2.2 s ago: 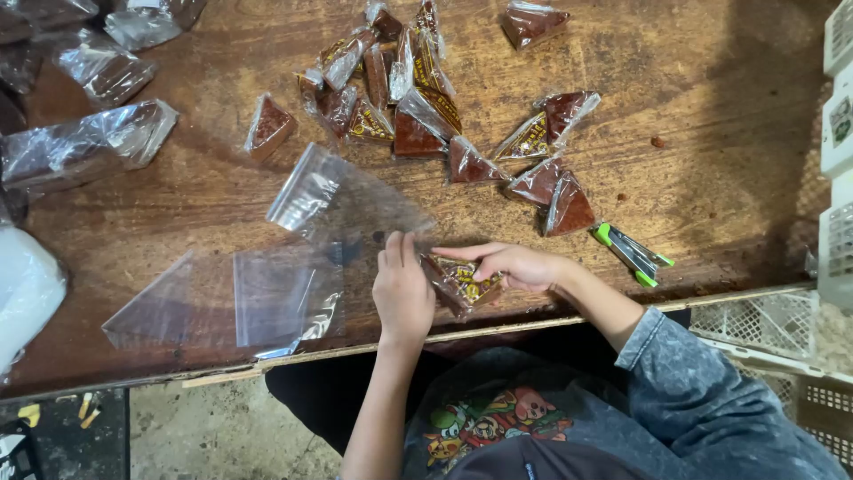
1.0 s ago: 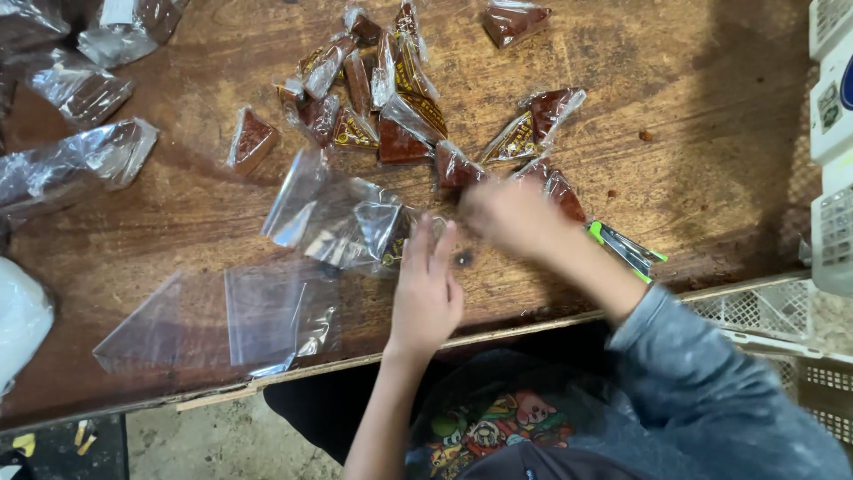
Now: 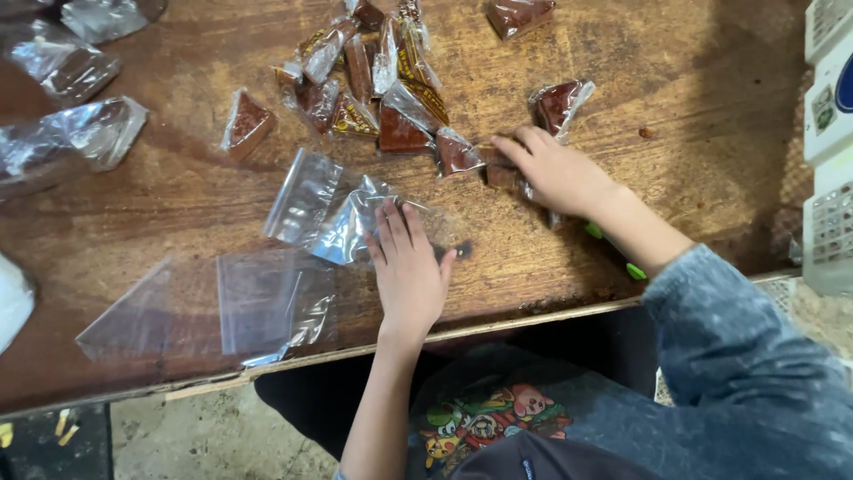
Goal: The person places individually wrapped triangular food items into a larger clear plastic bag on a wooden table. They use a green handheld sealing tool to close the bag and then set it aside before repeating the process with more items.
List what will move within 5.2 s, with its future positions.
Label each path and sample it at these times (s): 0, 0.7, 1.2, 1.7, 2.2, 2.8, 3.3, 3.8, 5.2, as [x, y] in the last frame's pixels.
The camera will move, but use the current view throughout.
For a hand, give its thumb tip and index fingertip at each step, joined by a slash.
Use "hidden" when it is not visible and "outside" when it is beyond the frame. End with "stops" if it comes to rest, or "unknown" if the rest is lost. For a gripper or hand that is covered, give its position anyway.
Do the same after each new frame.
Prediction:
wrapped triangular food piece: [513, 144] [481, 270] [467, 248] [447, 238] [414, 227] hidden hidden hidden hidden
wrapped triangular food piece: [504, 171] [472, 250] [464, 236] [444, 227] hidden hidden hidden hidden hidden
wrapped triangular food piece: [418, 103] [418, 103] [418, 103] [418, 103] [418, 103] [463, 106] [419, 156] [453, 265] hidden
wrapped triangular food piece: [457, 155] [457, 155] [457, 155] [457, 155] [457, 155] [457, 155] [447, 147] hidden [507, 208]
wrapped triangular food piece: [560, 105] [560, 105] [560, 105] [560, 105] [560, 105] [560, 105] [560, 105] [560, 105] [512, 93]
left hand: [452, 254]/[404, 205] [442, 244]/[422, 202] [441, 241]/[430, 203] [435, 232]/[431, 197] [442, 247]/[434, 207] [417, 254]/[407, 199] [409, 242]/[411, 200] [421, 232]/[410, 199] [419, 236]/[412, 201]
right hand: [514, 189]/[498, 141] [510, 284]/[469, 245] [469, 270]/[467, 227] [446, 212]/[457, 209] [442, 255]/[432, 250] [490, 109]/[484, 96] [420, 189]/[443, 160] [461, 281]/[433, 254] [499, 124]/[525, 100]

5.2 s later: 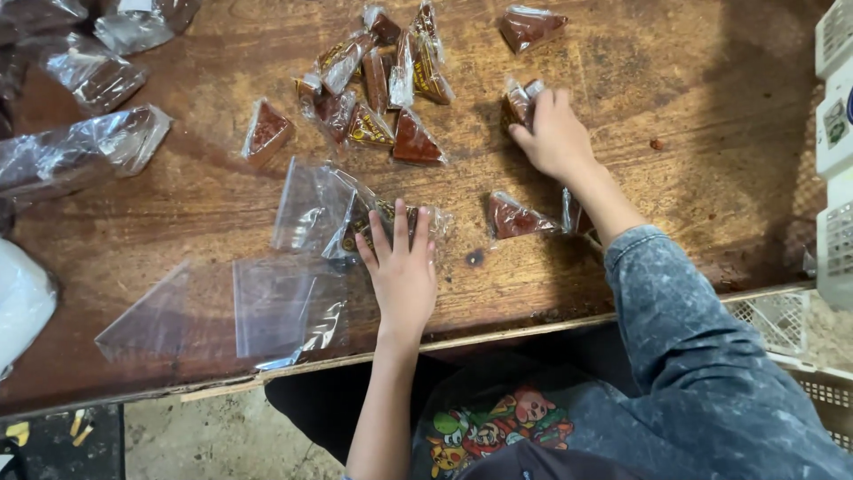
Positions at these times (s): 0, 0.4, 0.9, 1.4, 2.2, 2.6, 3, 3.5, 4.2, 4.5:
large clear plastic bag: [353, 217] [351, 218] [350, 222] [370, 214] [359, 213] [339, 208] stops
wrapped triangular food piece: [516, 217] [516, 217] [516, 217] [516, 217] [516, 217] [486, 186] [489, 185] [499, 188] [481, 244] [467, 271]
wrapped triangular food piece: [522, 104] [452, 164] [456, 275] [455, 249] hidden hidden hidden hidden hidden hidden
wrapped triangular food piece: [414, 140] [414, 140] [414, 140] [414, 140] [414, 140] [414, 140] [434, 138] [483, 193] [475, 221] [468, 253]
left hand: [430, 243]/[423, 208] [431, 242]/[423, 207] [423, 239]/[418, 208] [447, 254]/[447, 223] [460, 291]/[463, 224] [424, 175]/[405, 152] [428, 158]/[426, 130] [464, 192]/[479, 186] [446, 253]/[409, 214] [430, 241]/[425, 219]
right hand: [510, 134]/[535, 111] [459, 193]/[447, 158] [467, 273]/[437, 255] [444, 242]/[431, 217] [467, 267]/[454, 259] [485, 206]/[478, 175] [490, 198]/[499, 173] [510, 184]/[506, 161] [497, 258]/[490, 213] [486, 282]/[472, 239]

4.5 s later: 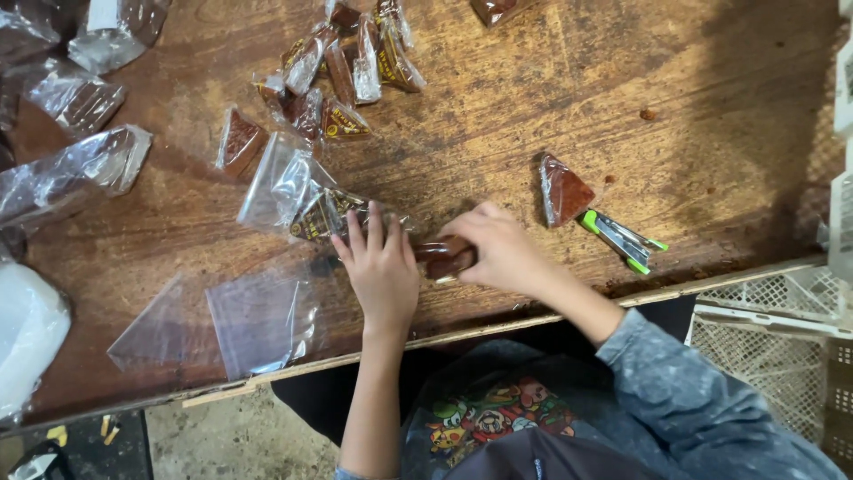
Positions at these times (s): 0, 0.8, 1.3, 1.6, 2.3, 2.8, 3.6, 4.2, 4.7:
large clear plastic bag: [320, 207] [352, 210] [344, 191] [344, 188] [344, 189] [359, 193] [345, 183] [338, 194] [334, 201]
wrapped triangular food piece: [448, 264] [429, 221] hidden hidden hidden hidden hidden hidden hidden
wrapped triangular food piece: [440, 249] [425, 214] hidden hidden hidden hidden hidden hidden hidden
wrapped triangular food piece: [562, 191] [562, 191] [562, 191] [562, 191] [562, 191] [538, 179] [486, 164] [486, 251] [433, 235]
wrapped triangular food piece: [343, 121] [343, 121] [343, 121] [343, 121] [343, 121] [343, 121] [463, 167] [485, 239] [435, 224]
left hand: [401, 240]/[394, 218] [411, 223]/[414, 217] [418, 208]/[422, 198] [441, 216]/[445, 217] [366, 191]/[348, 156] [367, 185]/[340, 145] [423, 171]/[412, 140] [433, 262]/[430, 225] [435, 258]/[432, 234]
right hand: [461, 278]/[443, 235] [409, 224]/[432, 210] [405, 222]/[407, 217] [399, 231]/[406, 220] [385, 212]/[387, 210] [534, 221]/[524, 173] [469, 188]/[485, 154] [479, 242]/[451, 229] [439, 216]/[434, 215]

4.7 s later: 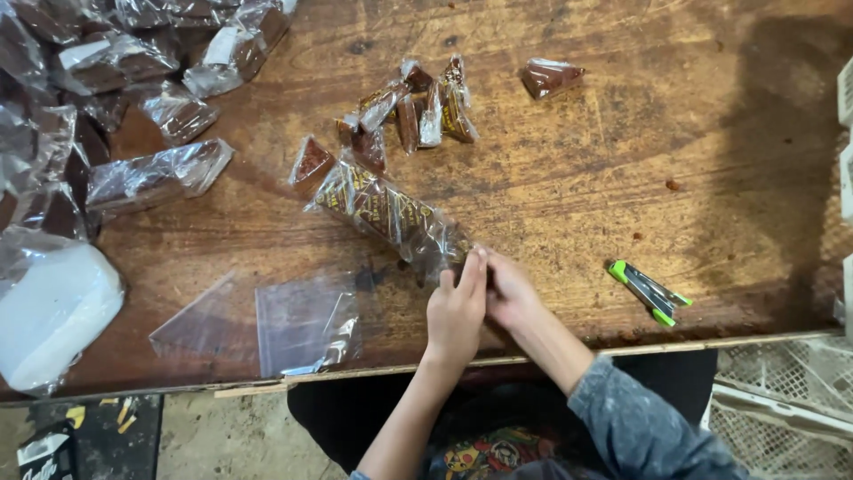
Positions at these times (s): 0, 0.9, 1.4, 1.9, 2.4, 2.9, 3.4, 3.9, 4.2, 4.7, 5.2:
large clear plastic bag: [393, 220] [404, 234] [416, 239] [422, 238] stops
wrapped triangular food piece: [469, 267] [428, 254] [437, 253] hidden hidden hidden hidden hidden hidden hidden hidden
wrapped triangular food piece: [465, 263] [424, 250] [433, 251] hidden hidden hidden hidden hidden hidden hidden hidden
left hand: [477, 281]/[479, 257] [507, 291]/[509, 292] [526, 288]/[530, 285] [529, 291]/[535, 292] [528, 293]/[536, 292] [530, 293]/[534, 293] [530, 292]/[536, 290] [535, 293]/[532, 299] stops
right hand: [480, 248]/[474, 248] [426, 287]/[440, 261] [427, 266]/[453, 256] [436, 256]/[456, 262] [439, 254]/[456, 261] [438, 255]/[456, 261] [438, 254]/[456, 262] [440, 255]/[454, 259] [439, 255]/[454, 259] [439, 257]/[454, 260] [447, 248]/[448, 264]

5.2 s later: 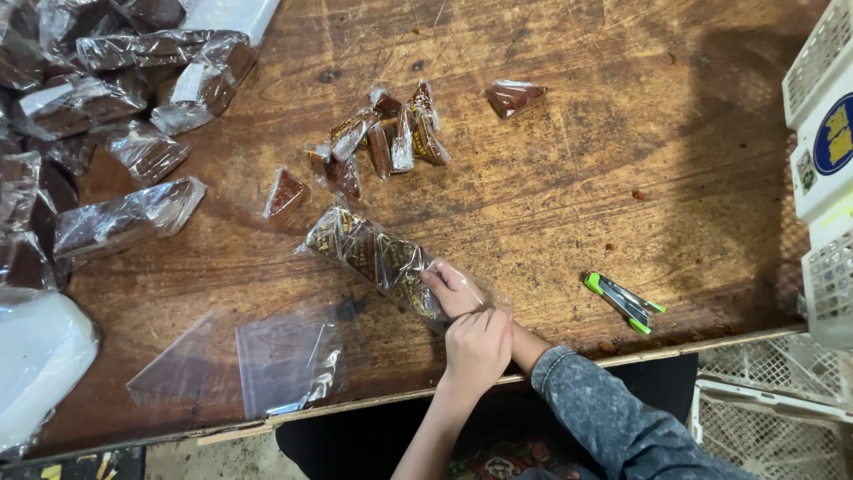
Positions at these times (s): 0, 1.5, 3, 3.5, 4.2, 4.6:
large clear plastic bag: [400, 267] [399, 267] [395, 265] [398, 269] [404, 232] [483, 258]
left hand: [511, 315]/[506, 324] [509, 316]/[505, 326] [476, 301]/[475, 299] [412, 245]/[408, 233] [433, 273]/[372, 232] [499, 295]/[439, 263]
right hand: [422, 274]/[425, 289] [420, 274]/[426, 289] [426, 282]/[428, 288] [443, 324]/[425, 282] [437, 258]/[398, 264] [536, 292]/[535, 264]

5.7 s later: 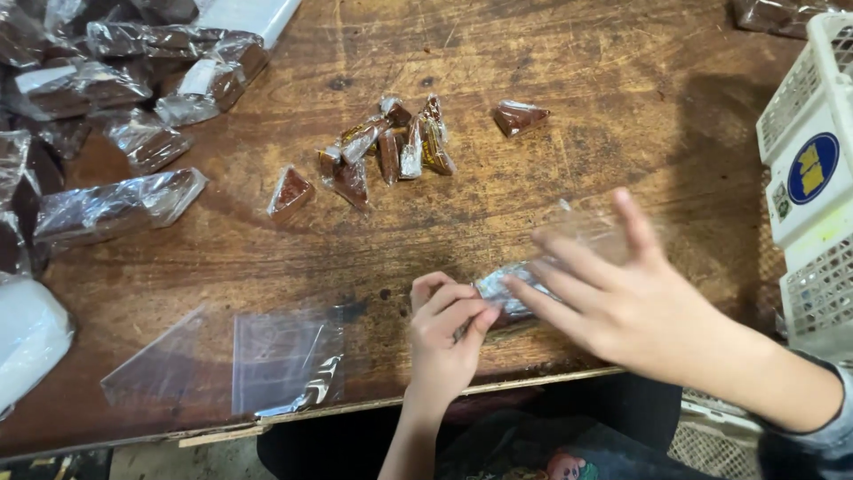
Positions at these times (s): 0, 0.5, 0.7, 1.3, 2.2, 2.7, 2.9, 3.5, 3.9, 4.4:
large clear plastic bag: [533, 283] [556, 293] [566, 285] [532, 328] [536, 341] [537, 341] [527, 327] [543, 335] [552, 338] [558, 339]
green stapler: [627, 309] [627, 309] [627, 309] [627, 309] [627, 309] [618, 304] [615, 302] [643, 254] [657, 261] [657, 263]
left hand: [499, 304]/[494, 309] [504, 303]/[493, 324] [517, 308]/[504, 331] [459, 237]/[458, 207] [513, 307]/[471, 277] [532, 315]/[516, 314] [517, 305]/[502, 308] [536, 309]/[520, 316] [546, 315]/[531, 319] [556, 318]/[540, 318]
right hand: [554, 297]/[513, 275] [645, 240]/[632, 204] [566, 320]/[601, 256] [523, 303]/[514, 304] [548, 306]/[522, 279] [549, 316]/[532, 300] [593, 323]/[621, 285] [640, 234]/[625, 237] [656, 240]/[640, 241] [651, 244]/[640, 241]

